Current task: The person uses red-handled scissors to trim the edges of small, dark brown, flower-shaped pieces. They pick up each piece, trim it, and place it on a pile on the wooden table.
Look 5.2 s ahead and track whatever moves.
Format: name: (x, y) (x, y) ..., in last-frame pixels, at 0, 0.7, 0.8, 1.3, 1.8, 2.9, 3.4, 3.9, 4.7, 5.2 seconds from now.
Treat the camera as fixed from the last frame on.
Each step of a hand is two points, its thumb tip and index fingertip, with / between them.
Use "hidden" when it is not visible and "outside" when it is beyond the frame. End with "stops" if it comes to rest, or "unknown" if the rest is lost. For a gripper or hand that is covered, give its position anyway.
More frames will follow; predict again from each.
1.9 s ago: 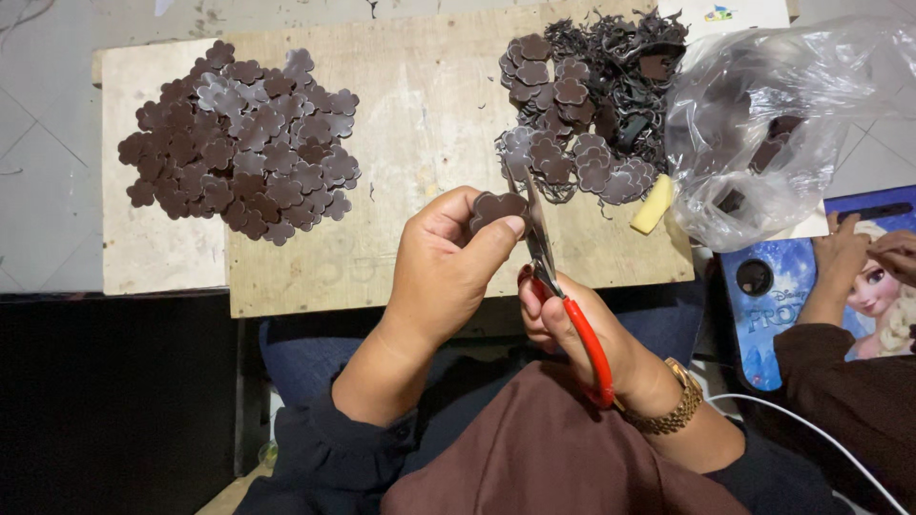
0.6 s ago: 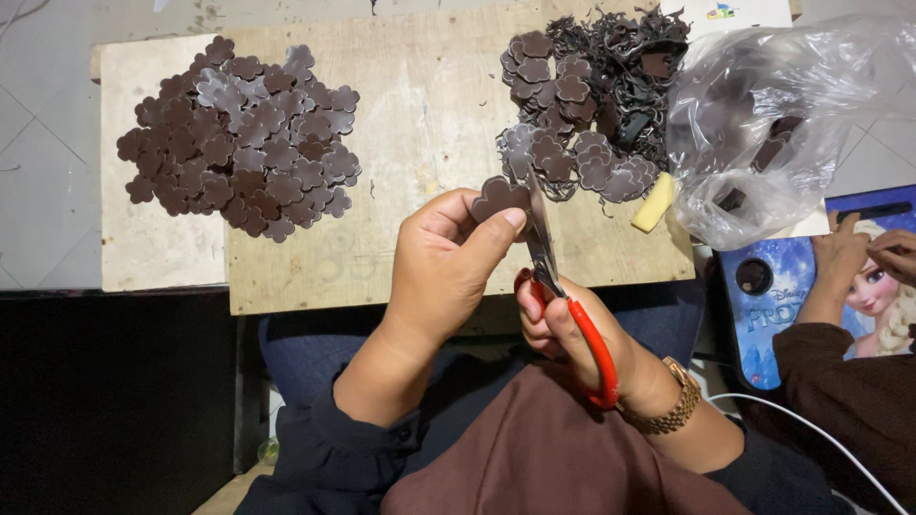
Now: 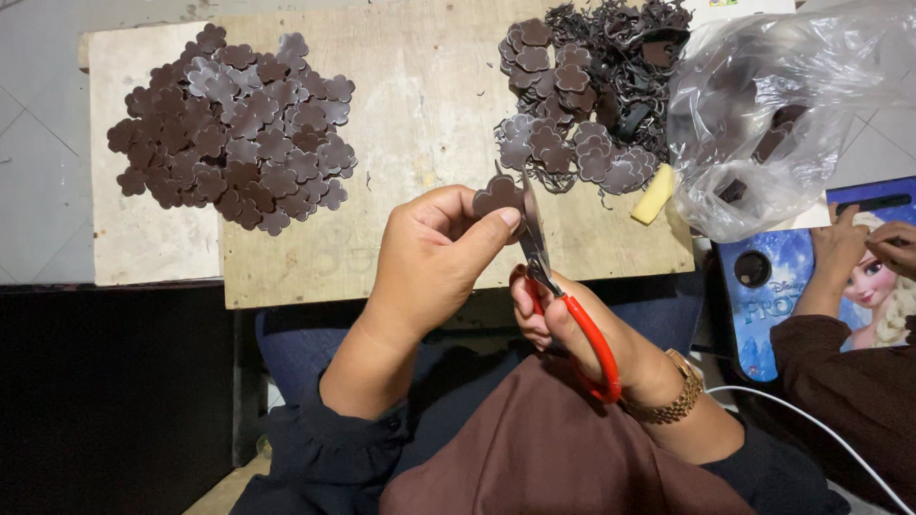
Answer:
red-handled scissors: (542, 273) (545, 270) (542, 272) (543, 272) (543, 272) (546, 275) (551, 272) (557, 270) (557, 267) (560, 262)
dark brown flower-shaped piece: (499, 200) (506, 198) (507, 203) (506, 204) (506, 199) (521, 216) (518, 214) (527, 223) (537, 222) (542, 217)
left hand: (507, 215)/(506, 224) (508, 216)/(511, 219) (511, 219)/(508, 231) (508, 217)/(502, 236) (506, 213)/(502, 228) (516, 229)/(509, 224) (516, 219)/(516, 219) (526, 226)/(522, 229) (535, 224)/(533, 230) (539, 218)/(535, 224)
right hand: (554, 303)/(530, 318) (560, 297)/(531, 317) (560, 304)/(527, 318) (559, 297)/(537, 318) (560, 296)/(535, 318) (570, 319)/(507, 300) (581, 317)/(508, 277) (584, 314)/(515, 276) (584, 297)/(522, 286) (567, 283)/(533, 306)

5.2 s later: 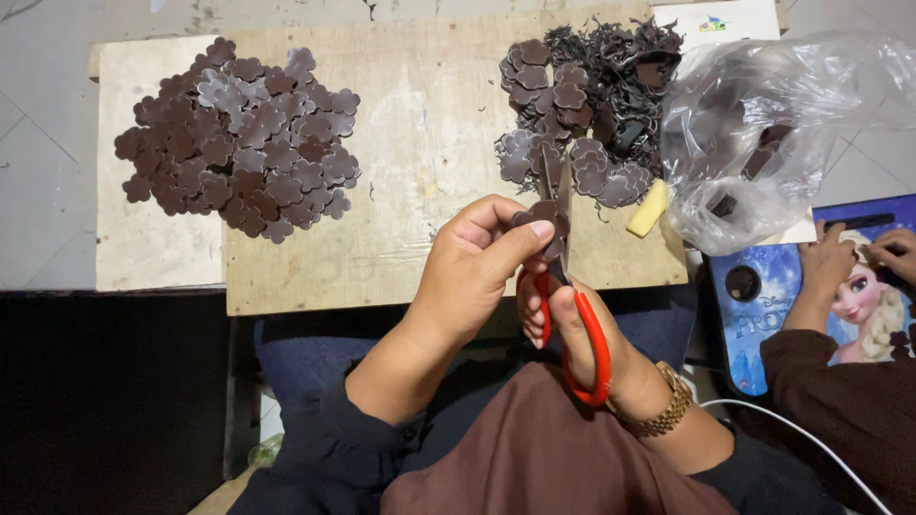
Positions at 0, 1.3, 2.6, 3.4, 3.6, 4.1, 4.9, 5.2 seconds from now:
dark brown flower-shaped piece: (541, 227) (503, 205) (507, 220) (501, 216) (501, 216) (503, 213) (513, 222) (512, 220)
left hand: (538, 229)/(534, 235) (507, 214)/(509, 210) (513, 235)/(498, 212) (507, 230)/(491, 211) (506, 229)/(489, 209) (502, 224)/(486, 209) (512, 232)/(494, 218) (511, 229)/(493, 218)
right hand: (565, 292)/(532, 314) (562, 290)/(527, 306) (561, 320)/(520, 319) (558, 309)/(544, 330) (557, 312)/(544, 332) (558, 311)/(543, 332) (561, 318)/(534, 328) (559, 310)/(541, 327)

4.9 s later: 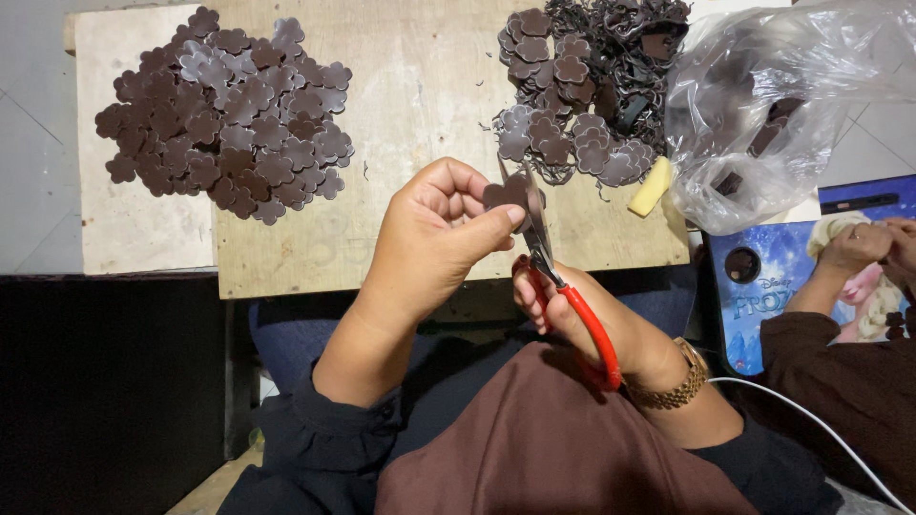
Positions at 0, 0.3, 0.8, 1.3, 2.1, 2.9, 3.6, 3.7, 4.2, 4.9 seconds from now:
dark brown flower-shaped piece: (512, 202) (511, 200) (519, 206) (528, 215) (538, 214) (544, 206) (526, 200) (527, 200) (528, 199) (506, 193)
left hand: (511, 213)/(492, 198) (510, 210)/(492, 198) (518, 213)/(505, 206) (530, 223)/(524, 217) (535, 217)/(530, 226) (543, 209)/(537, 219) (520, 198)/(524, 206) (521, 198)/(525, 209) (522, 198)/(528, 207) (506, 192)/(513, 199)
right hand: (561, 300)/(533, 311) (560, 292)/(540, 310) (567, 303)/(524, 301) (574, 305)/(522, 303) (587, 301)/(519, 296) (563, 280)/(530, 293) (566, 289)/(522, 295) (562, 286)/(523, 295) (558, 280)/(521, 299) (555, 282)/(538, 303)

